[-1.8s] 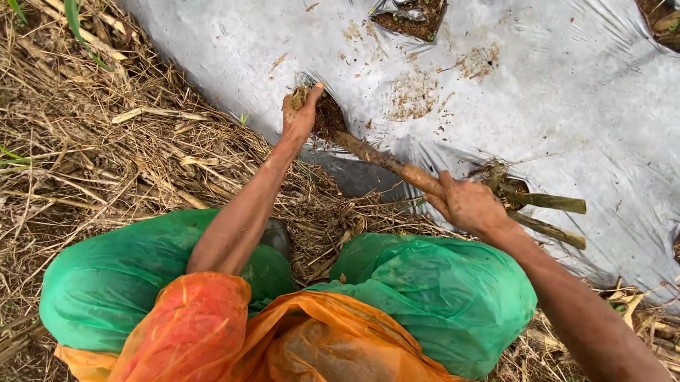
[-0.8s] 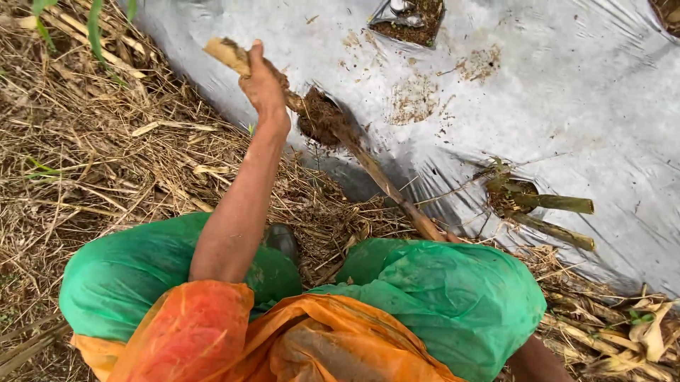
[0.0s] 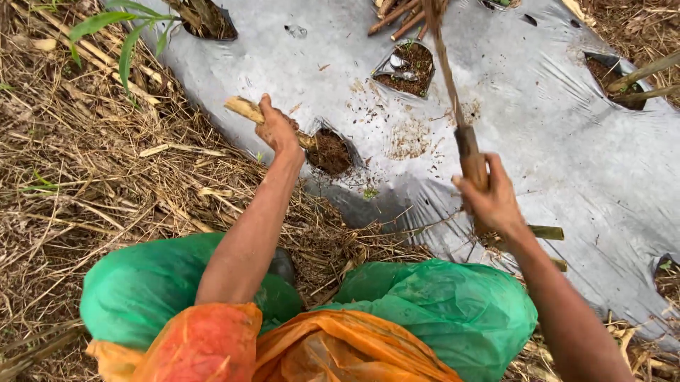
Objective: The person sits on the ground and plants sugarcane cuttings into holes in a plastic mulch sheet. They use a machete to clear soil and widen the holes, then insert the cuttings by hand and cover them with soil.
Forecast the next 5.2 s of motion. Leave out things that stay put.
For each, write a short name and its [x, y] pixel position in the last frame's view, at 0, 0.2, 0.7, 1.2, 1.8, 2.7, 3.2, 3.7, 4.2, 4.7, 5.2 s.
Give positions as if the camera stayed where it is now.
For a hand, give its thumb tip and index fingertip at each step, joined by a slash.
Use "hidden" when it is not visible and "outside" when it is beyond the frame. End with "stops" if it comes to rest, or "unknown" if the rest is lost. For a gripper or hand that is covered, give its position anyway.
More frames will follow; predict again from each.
machete with wooden handle: [457, 111] [434, 74] [342, 165] [352, 143] [336, 155] [329, 162] [345, 141] [357, 127] [355, 135] [333, 153] [326, 162]
thick pale stalk stump with roots: [276, 125] [275, 122] [280, 114] [274, 116] [267, 110] [266, 110] [267, 103] [263, 101] [265, 101] [263, 98] [260, 96]
left hand: [265, 98]/[279, 121] [268, 95]/[278, 117] [265, 75]/[279, 105] [257, 81]/[269, 106] [244, 66]/[264, 91] [251, 69]/[269, 97] [243, 62]/[263, 93] [244, 65]/[260, 90] [248, 57]/[264, 85] stops
right hand: [446, 187]/[468, 159] [427, 157]/[423, 145] [336, 206]/[343, 201] [339, 191]/[345, 189] [330, 199]/[330, 206] [326, 199]/[330, 195] [331, 186]/[337, 183] [339, 178]/[341, 180] [337, 185]/[339, 185] [326, 199]/[327, 197] [319, 204]/[323, 201]

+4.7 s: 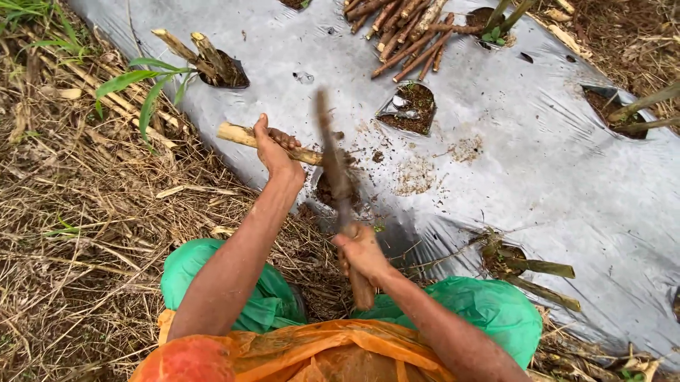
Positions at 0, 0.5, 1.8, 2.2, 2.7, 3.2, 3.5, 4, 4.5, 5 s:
machete with wooden handle: [341, 196] [334, 205] [463, 187] [478, 182] stops
thick pale stalk stump with roots: [272, 144] [269, 143] [158, 172] [167, 174] stops
thin brown cane cutting: hidden hidden hidden hidden hidden hidden [398, 115] [365, 190] [355, 198] [348, 193]
left hand: [258, 115]/[274, 139] [259, 111]/[273, 137] [157, 193]/[155, 175] [270, 128]/[222, 128] [346, 127]/[298, 139] [352, 125]/[300, 139] [359, 132]/[301, 138] [307, 216]/[306, 203] [294, 212]/[251, 196] [323, 200]/[323, 179]
right hand: [336, 241]/[336, 239] [329, 246]/[332, 242] [428, 201]/[451, 204] [409, 179]/[435, 167] unknown

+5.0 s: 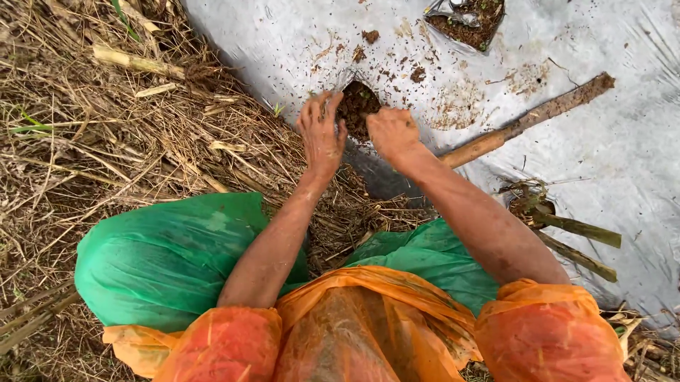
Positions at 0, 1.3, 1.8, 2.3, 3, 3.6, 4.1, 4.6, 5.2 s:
machete with wooden handle: [523, 124] outside [504, 102] [360, 140] [384, 127] [427, 92] [424, 122] [463, 101] [417, 118]
thin brown cane cutting: [369, 117] [322, 109] [316, 108] [311, 109] [314, 114] [314, 115] [316, 113] [319, 115] [311, 113]
left hand: [338, 122]/[342, 96] [328, 105]/[326, 99] [318, 109]/[318, 101] [312, 112]/[316, 108] [318, 113]/[321, 111] [315, 115]/[317, 107] [317, 114]/[319, 107] [321, 115]/[323, 109] [315, 114]/[316, 107]
right hand: [389, 130]/[384, 124] [624, 73]/[634, 71] [651, 59]/[665, 50] [336, 178]/[346, 163] [371, 155]/[382, 159] [466, 58]/[475, 64] [451, 87]/[460, 95] [515, 57]/[512, 61] [452, 89]/[472, 90]

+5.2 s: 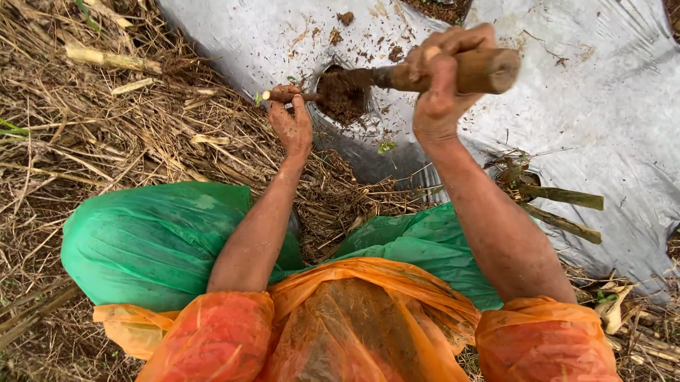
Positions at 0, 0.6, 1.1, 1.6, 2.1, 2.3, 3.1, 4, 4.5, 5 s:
machete with wooden handle: [388, 77] [390, 83] [496, 66] [493, 62] [481, 79] [484, 85] stops
thin brown cane cutting: [291, 97] [296, 93] [302, 90] [324, 93] [332, 78] [338, 79] [344, 86] [329, 99] [330, 103] [332, 98]
left hand: [296, 97]/[296, 90] [300, 95]/[300, 88] [305, 88]/[306, 81] [336, 93]/[333, 92] [340, 82]/[334, 80] [344, 84]/[336, 81] [344, 100]/[341, 96] [336, 113]/[334, 102] [340, 112]/[337, 103] [341, 113]/[334, 86]
right hand: [424, 50]/[443, 49] [413, 53]/[431, 49] [650, 2]/[622, 24] [599, 97]/[564, 91] [574, 109]/[551, 117] [565, 99]/[571, 112] [347, 94]/[342, 87] [332, 94]/[331, 91] [352, 103]/[334, 78] [356, 117]/[354, 114]

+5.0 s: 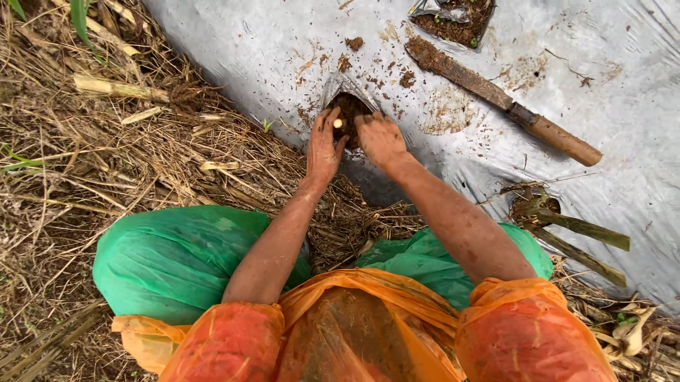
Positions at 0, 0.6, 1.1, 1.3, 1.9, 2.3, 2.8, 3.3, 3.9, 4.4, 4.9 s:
left hand: [348, 134]/[341, 107] [346, 135]/[340, 121] [349, 135]/[343, 109] [342, 143]/[338, 115] [366, 94]/[371, 74] [372, 122]/[372, 94] [352, 110]/[354, 87] [343, 110]/[345, 86] [334, 107]/[336, 86] stops
right hand: [364, 135]/[362, 131] [357, 119]/[354, 116] [359, 132]/[349, 128] [367, 130]/[360, 130] [391, 154]/[391, 139] [388, 153]/[384, 134] [384, 151]/[380, 136] [380, 148]/[375, 133] stops

